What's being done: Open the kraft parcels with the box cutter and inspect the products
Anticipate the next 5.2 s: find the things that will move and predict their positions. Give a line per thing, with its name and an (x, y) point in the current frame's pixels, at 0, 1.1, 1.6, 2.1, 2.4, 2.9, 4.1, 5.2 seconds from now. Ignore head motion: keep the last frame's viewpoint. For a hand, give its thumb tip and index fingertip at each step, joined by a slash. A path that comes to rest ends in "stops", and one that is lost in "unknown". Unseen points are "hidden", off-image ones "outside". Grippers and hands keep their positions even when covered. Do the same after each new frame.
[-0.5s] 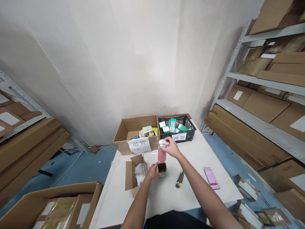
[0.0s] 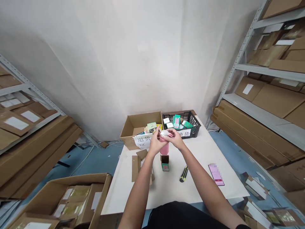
pink bottle with white cap: (164, 144) (167, 139) (165, 146) (164, 158) (166, 162) hidden hidden hidden
green and white product box: (165, 163) (165, 163) (165, 163) (165, 165) (166, 165) (166, 161) (165, 162) (170, 126)
left hand: (169, 140)/(159, 125) (169, 134)/(157, 122) (165, 144)/(162, 135) (165, 159)/(164, 149) (167, 164)/(166, 157) (166, 160)/(165, 157) (164, 167)/(165, 161) (168, 132)/(168, 126)
right hand: (164, 139)/(166, 131) (165, 150)/(175, 130) (168, 155)/(170, 144) (169, 159)/(170, 164) (171, 159)/(170, 163) (167, 166)/(166, 160) (168, 168)/(166, 163) (172, 132)/(173, 127)

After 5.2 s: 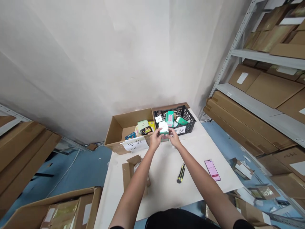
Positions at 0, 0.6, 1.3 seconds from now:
green and white product box: (163, 129) (184, 105) (178, 114)
left hand: (162, 135)/(162, 128) (181, 109)/(182, 103) (163, 123)/(165, 116)
right hand: (166, 135)/(167, 128) (184, 109)/(186, 103) (173, 128)/(175, 119)

